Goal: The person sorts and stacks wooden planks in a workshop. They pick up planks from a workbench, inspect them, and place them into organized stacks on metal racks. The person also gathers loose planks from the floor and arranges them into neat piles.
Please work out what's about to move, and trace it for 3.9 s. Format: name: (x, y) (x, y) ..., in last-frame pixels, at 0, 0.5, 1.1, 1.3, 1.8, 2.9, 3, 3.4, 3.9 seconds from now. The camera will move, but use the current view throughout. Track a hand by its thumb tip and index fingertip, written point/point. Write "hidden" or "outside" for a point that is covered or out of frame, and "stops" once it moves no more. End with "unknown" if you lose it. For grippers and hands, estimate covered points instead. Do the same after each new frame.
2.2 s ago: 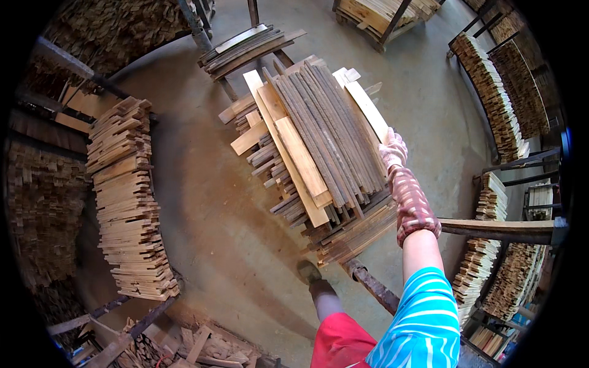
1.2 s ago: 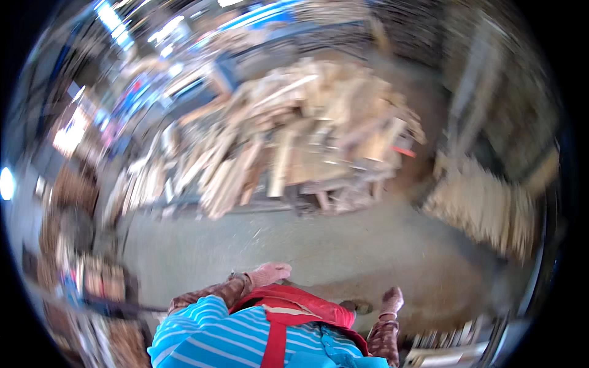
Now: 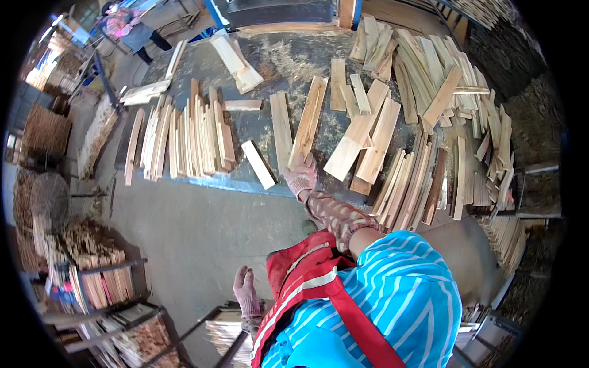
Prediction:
medium knotty plank: (282, 132) (282, 132) (282, 132) (284, 130) (277, 119) (285, 106) (284, 108) (283, 112) (284, 113)
long wide plank: (357, 129) (357, 129) (372, 106) (385, 104) stops
narrow tan plank: (350, 101) (350, 101) (350, 101) (350, 101) (347, 94) (395, 157) stops
left hand: (249, 272)/(245, 266) (207, 170)/(210, 165) (281, 151)/(271, 134) (290, 150)/(275, 128) (280, 144)/(269, 119) (286, 125)/(281, 118) (285, 128)/(280, 119) (283, 130)/(275, 118) (289, 132)/(275, 116)
right hand: (285, 171)/(301, 156) (300, 165)/(316, 153) (345, 151)/(366, 144) (365, 159)/(388, 148) (346, 137)/(360, 124) (378, 197)/(387, 195) (379, 197)/(396, 188) (375, 202)/(399, 192) (374, 209)/(399, 197)

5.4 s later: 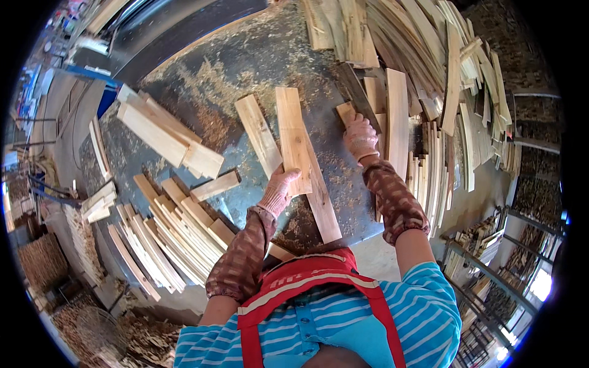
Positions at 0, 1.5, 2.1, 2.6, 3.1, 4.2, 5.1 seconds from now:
medium tan plank: (294, 140) (251, 155) (159, 162) (157, 132) stops
short wide board: (349, 117) (290, 172) (392, 170) (395, 174) stops
short pale board: (215, 186) (215, 186) (215, 186) (215, 186) (212, 185) (291, 211) (217, 214)
short narrow white plank: (278, 252) (278, 252) (278, 252) (278, 252) (278, 252) (271, 241) (182, 226)
left hand: (299, 169)/(298, 160) (262, 199)/(263, 192) (169, 181)/(169, 172) (155, 140)/(157, 139) (170, 152)/(157, 147) (257, 237)/(257, 232) (183, 224)/(192, 217)
right hand: (352, 129)/(354, 115) (303, 180)/(304, 162) (376, 181)/(390, 170) (335, 180)/(342, 164) (239, 187)/(231, 176) (308, 224)/(309, 221) (241, 212)/(239, 205)

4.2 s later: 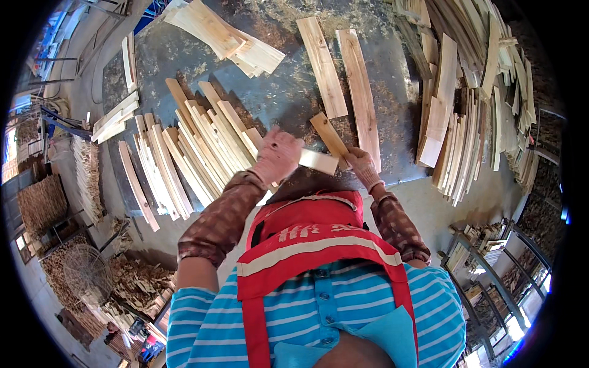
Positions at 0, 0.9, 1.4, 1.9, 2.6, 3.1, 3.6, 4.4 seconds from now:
long wide plank: (443, 97) (443, 97) (443, 97) (443, 97) (443, 97) (443, 97) (434, 83) (432, 85)
short wide board: (437, 120) (437, 120) (437, 120) (437, 120) (437, 120) (429, 119) (419, 116) (425, 113)
short pale board: (329, 138) (259, 112) (207, 25) (217, 23) stops
short narrow white plank: (309, 159) (214, 125) (220, 108) (235, 131) (317, 122) (372, 115) (402, 103) (361, 88)
small knotty wood piece: hidden hidden (321, 145) (325, 137) (314, 125) (379, 107) (407, 93) (363, 76)
dark-sided narrow plank: (413, 48) (413, 48) (413, 48) (413, 48) (413, 48) (413, 48) (413, 48) (404, 34)
left hand: (292, 154)/(293, 149) (213, 126)/(224, 122) (219, 108)/(223, 110) (231, 134)/(236, 129) (313, 141)/(318, 140) (373, 124)/(366, 119) (405, 108)/(399, 107) (365, 97)/(359, 95)
right hand: (344, 156)/(344, 155) (286, 115)/(284, 109) (228, 32)/(230, 25) (324, 149)/(333, 128) (313, 162)/(316, 148) (422, 138)/(435, 137) (415, 125)/(422, 127) (399, 56)/(399, 51)

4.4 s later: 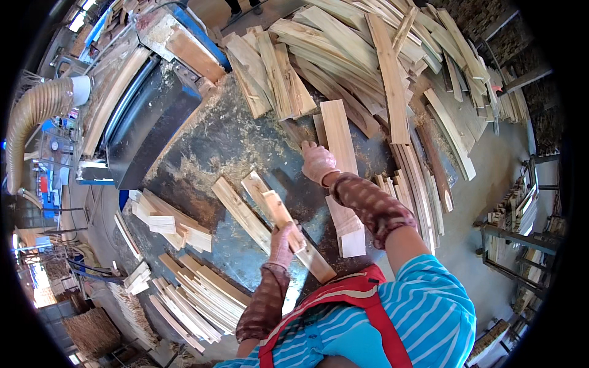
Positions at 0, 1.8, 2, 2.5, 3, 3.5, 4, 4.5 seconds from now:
long knotty reddish plank: (296, 235) (296, 235) (296, 235) (296, 235) (296, 219) (257, 207) (243, 208) (271, 272)
medium knotty plank: (243, 213) (243, 213) (243, 213) (243, 213) (243, 213) (243, 213) (240, 224) (270, 280)
short narrow white plank: (283, 221) (319, 217) (295, 242) (157, 265) (130, 245) (130, 245) (130, 245) hidden
left hand: (292, 224)/(290, 220) (283, 223)/(279, 200) (257, 251)/(254, 233) (180, 278)/(178, 279) (164, 267)/(160, 256) (249, 289)/(245, 281) (253, 286)/(249, 276) (266, 283)/(281, 278)
right hand: (307, 160)/(307, 152) (346, 231)/(333, 223) (312, 250)/(300, 246) (294, 254)/(290, 255) (310, 271)/(319, 254) (281, 253)/(290, 234) (266, 251)/(267, 234) (280, 319)/(282, 299)

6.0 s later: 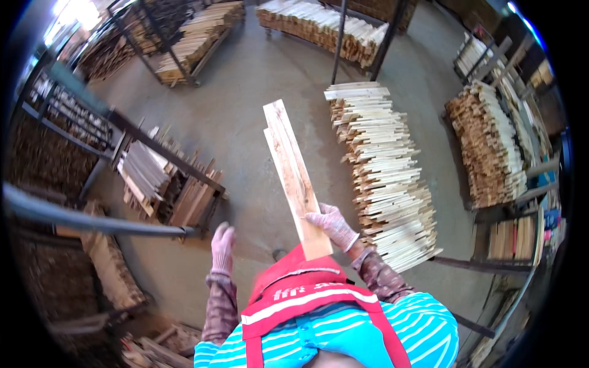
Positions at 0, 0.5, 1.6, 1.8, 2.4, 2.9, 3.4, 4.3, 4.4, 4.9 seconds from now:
long knotty reddish plank: (297, 179) (266, 73) (196, 19) (193, 23) (197, 28) hidden hidden hidden hidden hidden
medium knotty plank: (284, 179) (257, 62) (196, 13) (192, 18) (195, 25) hidden hidden hidden hidden hidden
left hand: (231, 230)/(228, 225) (216, 152)/(217, 151) (189, 71)/(191, 74) (200, 59)/(202, 63) (207, 44)/(209, 51) (210, 42)/(212, 49) (248, 63)/(251, 67) (309, 123)/(309, 124) (314, 131)/(313, 131) (351, 278)/(351, 277)
right hand: (306, 216)/(303, 210) (275, 98)/(282, 103) (212, 25)/(214, 24) (208, 28)/(209, 26) (214, 30)/(216, 25) (207, 30)/(205, 30) (201, 72)/(202, 74) (227, 163)/(229, 167) (242, 188)/(243, 192) (259, 258)/(261, 259)

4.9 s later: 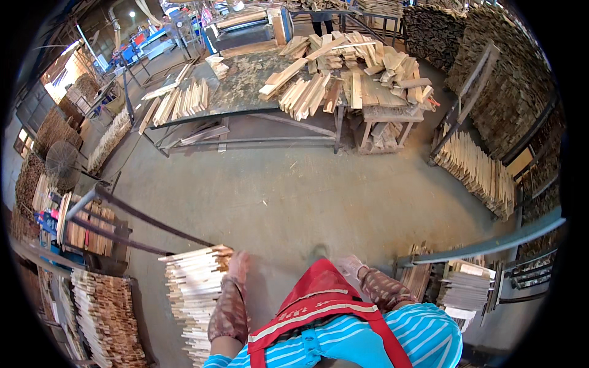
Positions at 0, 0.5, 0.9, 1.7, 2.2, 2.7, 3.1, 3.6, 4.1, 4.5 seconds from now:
long wide plank: (284, 77) (284, 77) (284, 77) (292, 74) (249, 95) (235, 189) (228, 275) outside outside outside
short wide board: (272, 79) (272, 79) (272, 79) (276, 72) (234, 95) (242, 183) (236, 271) outside outside outside
left hand: (251, 255)/(252, 256) (256, 206)/(257, 208) (239, 178)/(240, 180) (290, 89)/(287, 97) (254, 116)/(251, 126) (263, 200)/(260, 220) (269, 268)/(272, 284) (258, 354)/(264, 358) outside outside
right hand: (342, 267)/(340, 266) (306, 165)/(306, 168) (286, 106)/(291, 109) (293, 97)/(296, 101) (254, 123)/(251, 130) (270, 203)/(281, 209) (272, 265)/(283, 270) (245, 337)/(251, 331) outside outside

